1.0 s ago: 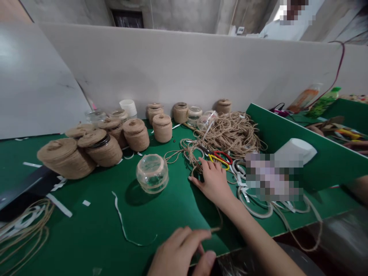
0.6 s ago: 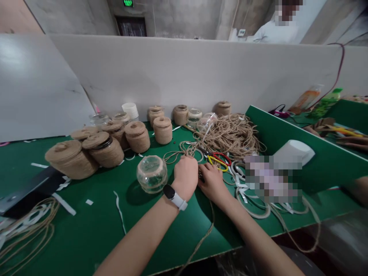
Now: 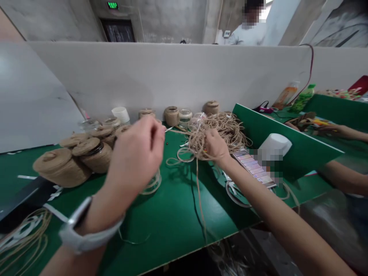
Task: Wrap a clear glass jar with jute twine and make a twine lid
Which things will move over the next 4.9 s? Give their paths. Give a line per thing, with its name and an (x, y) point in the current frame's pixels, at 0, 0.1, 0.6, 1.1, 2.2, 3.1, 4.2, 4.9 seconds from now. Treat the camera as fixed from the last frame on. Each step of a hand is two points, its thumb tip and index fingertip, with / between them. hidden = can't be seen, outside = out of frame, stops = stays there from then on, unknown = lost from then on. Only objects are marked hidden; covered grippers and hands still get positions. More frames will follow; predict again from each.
clear glass jar: (153, 181) (153, 181) (153, 181) (153, 181) (138, 176) stops
strand of jute twine: (175, 129) (164, 117) (151, 159) (162, 151) (157, 179) (153, 180) (159, 170) (157, 166)
tangled pile of jute twine: (220, 135) (216, 135) (215, 134) (212, 138) stops
left hand: (162, 132)/(158, 139) (135, 112)/(134, 123) (104, 123)/(105, 129) (143, 133)/(143, 140) (133, 182)/(136, 181) (126, 184)/(132, 172) (145, 191)/(146, 173) (147, 187)/(147, 175)
right hand: (206, 140)/(203, 136) (208, 127)/(207, 123) (214, 142)/(203, 133) (198, 158)/(188, 145) (147, 179)/(151, 184) (147, 179)/(152, 183) (157, 169)/(159, 173) (154, 164)/(156, 168)

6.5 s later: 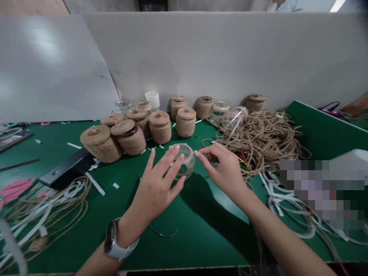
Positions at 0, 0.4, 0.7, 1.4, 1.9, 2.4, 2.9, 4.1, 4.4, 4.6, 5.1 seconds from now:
strand of jute twine: (197, 153) (199, 156) (204, 155) (204, 155) (205, 161) (203, 156) (200, 154) (199, 155) (202, 156) (204, 159) (202, 152)
left hand: (181, 175)/(185, 158) (196, 175)/(194, 155) (192, 173)/(196, 163) (205, 185)/(200, 159) (194, 174)/(195, 157) (193, 173)/(199, 159) (193, 176)/(198, 161) (189, 170)/(195, 161) (183, 169)/(193, 158) (189, 169)/(193, 153) (191, 170)/(195, 158)
right hand: (199, 153)/(199, 158) (203, 158)/(201, 160) (207, 156)/(206, 159) (205, 154)/(203, 158) (209, 161)/(208, 163) (205, 154)/(204, 157) (202, 152)/(201, 156) (200, 153)/(198, 156) (205, 156)/(201, 156) (208, 159)/(205, 160) (204, 150)/(203, 153)

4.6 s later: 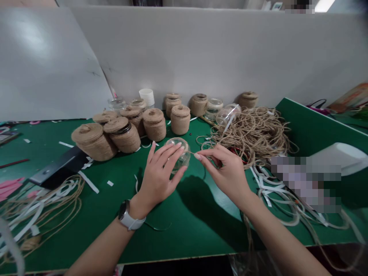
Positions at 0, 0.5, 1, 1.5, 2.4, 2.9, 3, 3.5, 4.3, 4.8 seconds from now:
strand of jute twine: (196, 155) (195, 148) (193, 146) (195, 151) (191, 153) stops
left hand: (182, 166)/(185, 149) (184, 166)/(187, 154) (185, 166)/(186, 155) (184, 165)/(185, 149) (180, 163)/(185, 152) (185, 166)/(183, 161) (183, 164)/(183, 161) (184, 164)/(180, 155) (182, 163)/(180, 158) (181, 167)/(183, 150)
right hand: (200, 154)/(197, 156) (196, 146)/(195, 149) (194, 145)/(192, 148) (198, 151)/(195, 153) (193, 152)/(191, 154) (192, 152)/(190, 154) (192, 153)/(190, 155) (192, 154)/(189, 155) (191, 154)/(188, 157) (193, 153)/(191, 155)

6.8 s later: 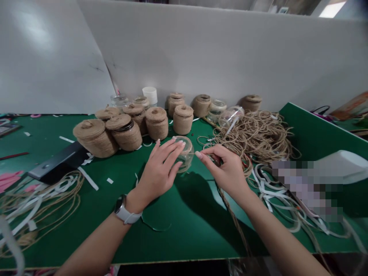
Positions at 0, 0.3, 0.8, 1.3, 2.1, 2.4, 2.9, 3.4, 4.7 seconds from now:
left hand: (180, 163)/(186, 148) (189, 171)/(184, 153) (184, 165)/(187, 149) (179, 162)/(188, 148) (192, 174)/(191, 147) (191, 171)/(192, 155) (184, 167)/(193, 152) (192, 170)/(190, 156) (182, 167)/(188, 157)

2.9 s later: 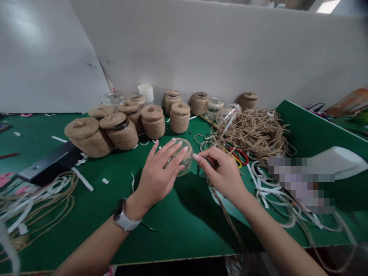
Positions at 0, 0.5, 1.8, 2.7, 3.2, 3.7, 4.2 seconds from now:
left hand: (180, 165)/(189, 150) (188, 169)/(186, 155) (178, 165)/(184, 156) (184, 166)/(189, 154) (183, 165)/(188, 160) (190, 172)/(187, 158) (179, 164)/(189, 154)
right hand: (196, 155)/(196, 162) (195, 152)/(197, 158) (194, 157)/(196, 163) (197, 149)/(201, 162) (198, 153)/(206, 165) stops

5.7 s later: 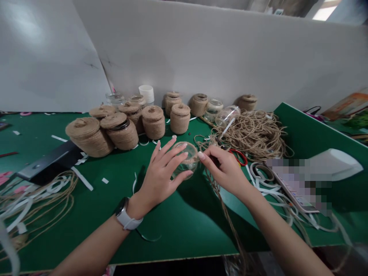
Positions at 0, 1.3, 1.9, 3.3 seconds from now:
right hand: (199, 155)/(206, 165) (199, 158)/(204, 161) (200, 157)/(204, 161) (209, 159)/(205, 157)

